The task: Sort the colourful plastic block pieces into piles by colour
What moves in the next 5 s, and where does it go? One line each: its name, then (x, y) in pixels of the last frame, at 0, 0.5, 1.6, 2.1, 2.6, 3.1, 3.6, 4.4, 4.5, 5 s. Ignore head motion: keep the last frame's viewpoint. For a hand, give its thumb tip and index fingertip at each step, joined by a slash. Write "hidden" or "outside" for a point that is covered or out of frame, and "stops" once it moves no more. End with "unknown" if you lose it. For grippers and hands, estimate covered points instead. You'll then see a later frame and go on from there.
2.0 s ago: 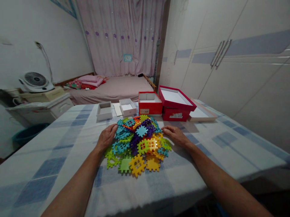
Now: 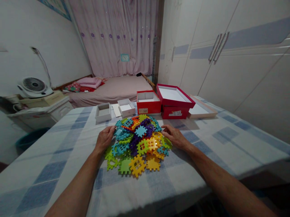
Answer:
small lime green block piece: (167, 143) (167, 143) (165, 145) (166, 146) (151, 145) (151, 144) (188, 124) (188, 128) stops
lime green window block piece: (143, 147) (143, 147) (143, 147) (143, 147) (143, 147) (147, 145) (185, 127) (188, 128) stops
teal triangle block piece: (163, 151) (163, 151) (163, 151) (163, 151) (163, 151) (163, 151) (163, 151) (163, 151) (165, 151) (171, 151)
right hand: (162, 132)/(160, 129) (159, 141)/(157, 131) (165, 150)/(159, 139) (166, 149)/(161, 142) (148, 146)/(148, 146) (150, 145)/(149, 141) (184, 124)/(184, 122) (158, 149)/(158, 131) (153, 155)/(155, 132) (155, 147)/(154, 130)

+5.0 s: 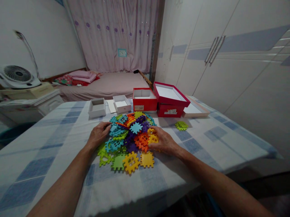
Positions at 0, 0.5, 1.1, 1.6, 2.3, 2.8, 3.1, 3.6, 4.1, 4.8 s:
bunch of yellow block pieces: (153, 139) (159, 131) (186, 122) (205, 126) stops
teal triangle block piece: (166, 148) (170, 148) (176, 150) (176, 150) (176, 150) (176, 148) (166, 123) (165, 121) stops
teal block piece: hidden hidden (151, 123) (151, 123) (151, 123) (151, 123) (151, 123) (151, 123) (150, 123) (165, 119)
right hand: (150, 144)/(149, 127) (159, 123)/(162, 120) (191, 115)/(191, 116) (208, 120)/(214, 119) (177, 126)/(174, 124) (175, 156)/(169, 148) (162, 126)/(162, 121) (155, 125)/(152, 120) (152, 130)/(149, 121) (165, 115)/(164, 111)

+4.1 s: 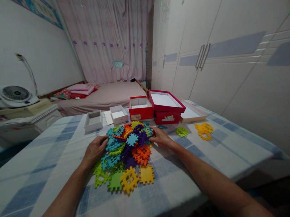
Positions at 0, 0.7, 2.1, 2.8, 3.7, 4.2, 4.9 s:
teal block piece: (148, 132) (163, 127) (165, 129) hidden hidden hidden hidden
bunch of teal block pieces: (146, 126) (146, 126) (147, 127) (159, 127) (163, 129) stops
purple window block piece: hidden (144, 145) (144, 145) (144, 145) (146, 142) (147, 138) (153, 127)
right hand: (150, 140)/(147, 130) (163, 123)/(161, 119) (152, 134)/(145, 126) (160, 127)/(157, 122) (145, 147)/(144, 137) (150, 138)/(150, 137) (154, 130)/(154, 128)

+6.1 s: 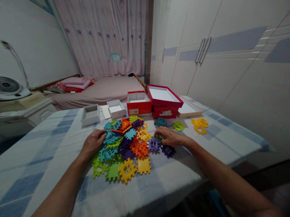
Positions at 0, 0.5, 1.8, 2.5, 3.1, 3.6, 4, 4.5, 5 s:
green square block piece: (159, 137) (159, 136) (181, 124) stops
light blue solid square piece: (130, 134) (130, 134) (130, 134) (130, 134) (133, 133) (140, 132) (144, 128) (148, 131) (148, 131)
right hand: (164, 141)/(156, 138) (164, 140)/(156, 134) (185, 126)/(186, 119) (179, 125)/(177, 123) (133, 137)/(135, 130) (144, 131)/(146, 133) (146, 127)/(145, 127) (160, 147)/(156, 137) (168, 153)/(164, 142)

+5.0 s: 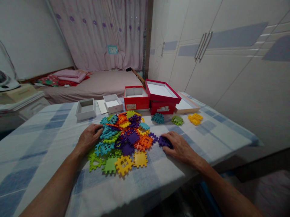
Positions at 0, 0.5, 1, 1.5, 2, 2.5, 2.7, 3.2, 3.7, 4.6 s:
purple window block piece: (165, 142) (183, 139) (186, 139) stops
purple square block piece: (153, 138) (153, 138) (153, 139) (161, 138) (169, 134) stops
large bunch of purple block pieces: (129, 143) (129, 143) (129, 143) (129, 143) (129, 143) (129, 143) (126, 142) (122, 137) (116, 147) (119, 150)
right hand: (164, 147)/(161, 137) (184, 142)/(181, 133) (153, 143)/(146, 134) (167, 144)/(159, 137) (170, 138)/(166, 132) (130, 139)/(132, 128) (129, 141)/(129, 130) (133, 128)/(134, 129) (122, 141)/(124, 137) (129, 139)/(129, 138)

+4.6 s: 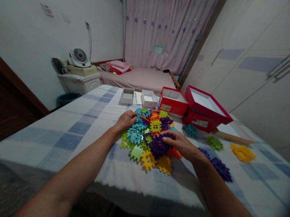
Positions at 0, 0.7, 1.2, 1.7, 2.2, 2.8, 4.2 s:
large bunch of purple block pieces: (159, 145) (161, 152) (153, 141) (154, 143) (156, 143) (195, 136) (222, 169)
right hand: (162, 138)/(160, 137) (161, 148)/(162, 144) (151, 138)/(150, 128) (154, 139)/(151, 132) (155, 141)/(153, 135) (197, 131)/(196, 127) (166, 132)/(164, 124)

